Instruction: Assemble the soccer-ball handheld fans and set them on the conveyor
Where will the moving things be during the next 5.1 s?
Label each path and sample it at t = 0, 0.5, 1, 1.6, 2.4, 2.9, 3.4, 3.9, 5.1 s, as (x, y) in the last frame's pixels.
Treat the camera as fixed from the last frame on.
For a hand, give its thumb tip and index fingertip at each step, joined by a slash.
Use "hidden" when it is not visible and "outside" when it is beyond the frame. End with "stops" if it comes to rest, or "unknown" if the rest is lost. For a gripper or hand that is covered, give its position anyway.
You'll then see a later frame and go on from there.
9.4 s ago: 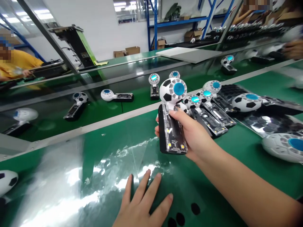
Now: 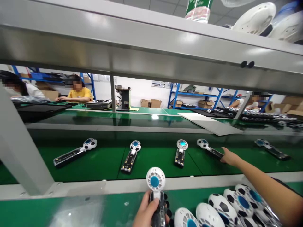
white-headed handheld fan with blue centre: (157, 201) (158, 212) outside outside (156, 226) (155, 222) (154, 221) (153, 187) (171, 150)
soccer-ball handheld fan with black patches: (211, 150) (203, 175) (202, 176) (202, 176) (202, 176) (202, 176) (202, 176) (203, 170) outside
left hand: (158, 194)/(154, 189) (159, 198)/(156, 192) outside/(159, 218) (154, 210)/(150, 201) (148, 210)/(147, 201) (146, 211)/(147, 202) (147, 210)/(147, 200) (155, 181)/(145, 170) (168, 206)/(171, 218)
right hand: (215, 155)/(215, 153) (223, 178)/(210, 168) outside outside (163, 226)/outside outside (165, 226)/(159, 217) (207, 174)/(205, 164) unknown

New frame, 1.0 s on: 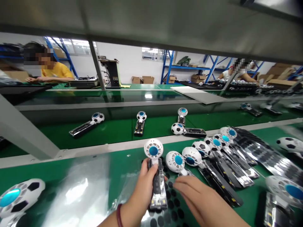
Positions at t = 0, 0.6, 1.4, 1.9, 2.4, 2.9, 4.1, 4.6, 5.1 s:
white-headed handheld fan with blue centre: (156, 173) (150, 163) (152, 162) (151, 160) (151, 161) (147, 142) (191, 106) stops
soccer-ball handheld fan with black patches: (188, 131) (188, 131) (188, 131) (188, 131) (188, 131) (189, 127) (160, 166) stops
left hand: (158, 163)/(154, 158) (150, 154)/(146, 151) (145, 155)/(144, 151) (144, 156)/(144, 153) (145, 156)/(144, 152) (149, 137)/(140, 133) (160, 149)/(162, 157) (159, 150)/(161, 154) (159, 150)/(159, 150)
right hand: (187, 194)/(171, 190) (165, 166)/(164, 169) (157, 161)/(152, 163) (157, 162)/(153, 167) (158, 162)/(154, 157) (192, 129)/(191, 123) unknown

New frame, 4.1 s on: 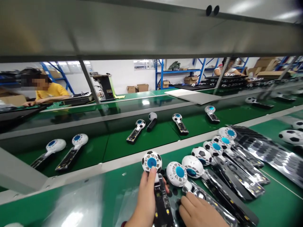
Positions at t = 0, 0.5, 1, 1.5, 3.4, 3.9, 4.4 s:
soccer-ball handheld fan with black patches: (158, 186) (158, 186) (158, 185) (158, 185) (207, 108) (159, 176) (157, 181)
left hand: (155, 165)/(160, 173) (155, 166)/(159, 170) (155, 167)/(157, 165) (155, 167)/(156, 166) (144, 146)/(149, 146) (156, 166)/(165, 171) (153, 172)/(156, 171)

